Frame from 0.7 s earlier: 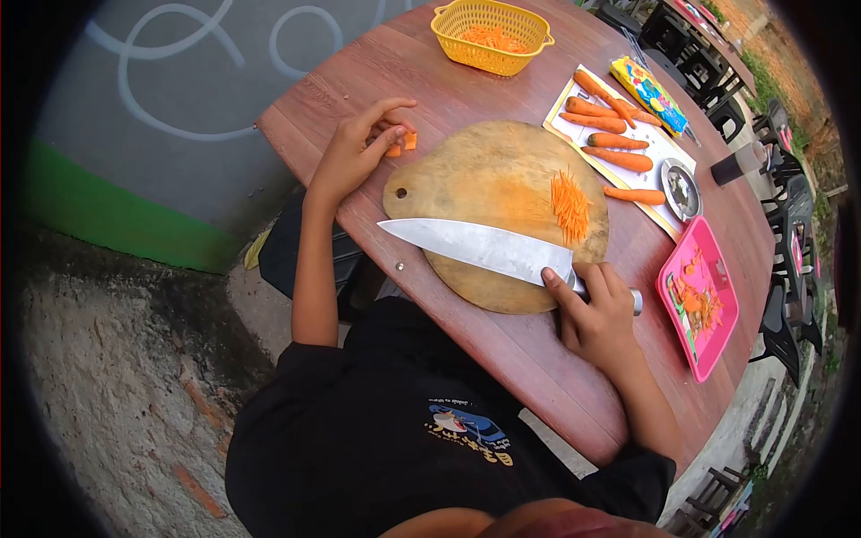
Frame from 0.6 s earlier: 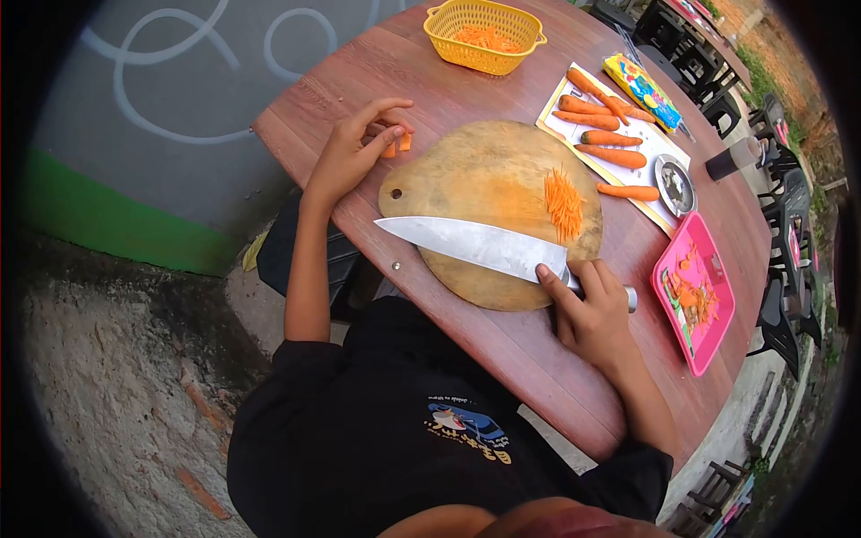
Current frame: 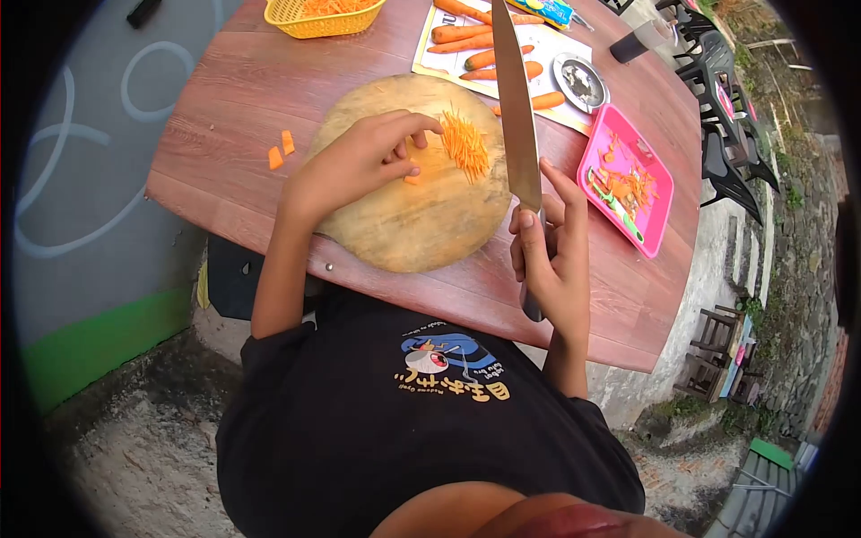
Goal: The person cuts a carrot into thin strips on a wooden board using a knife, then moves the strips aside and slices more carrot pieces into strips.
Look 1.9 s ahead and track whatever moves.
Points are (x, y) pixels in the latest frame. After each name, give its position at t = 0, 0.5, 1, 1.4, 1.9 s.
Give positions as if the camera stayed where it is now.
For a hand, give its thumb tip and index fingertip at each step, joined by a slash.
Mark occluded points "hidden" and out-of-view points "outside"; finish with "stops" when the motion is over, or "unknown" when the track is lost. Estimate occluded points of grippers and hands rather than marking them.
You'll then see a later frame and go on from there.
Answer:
large steel kitchen knife: (521, 145) (435, 175) (436, 171) (432, 168) (421, 173)
left hand: (411, 165)/(437, 133) (405, 175)/(417, 122) (415, 172)/(424, 120) (416, 166)/(426, 107) (416, 166)/(434, 107)
right hand: (522, 217)/(538, 165) (444, 221)/(456, 166) (439, 220)/(450, 169) (435, 231)/(442, 193) (421, 266)/(426, 207)

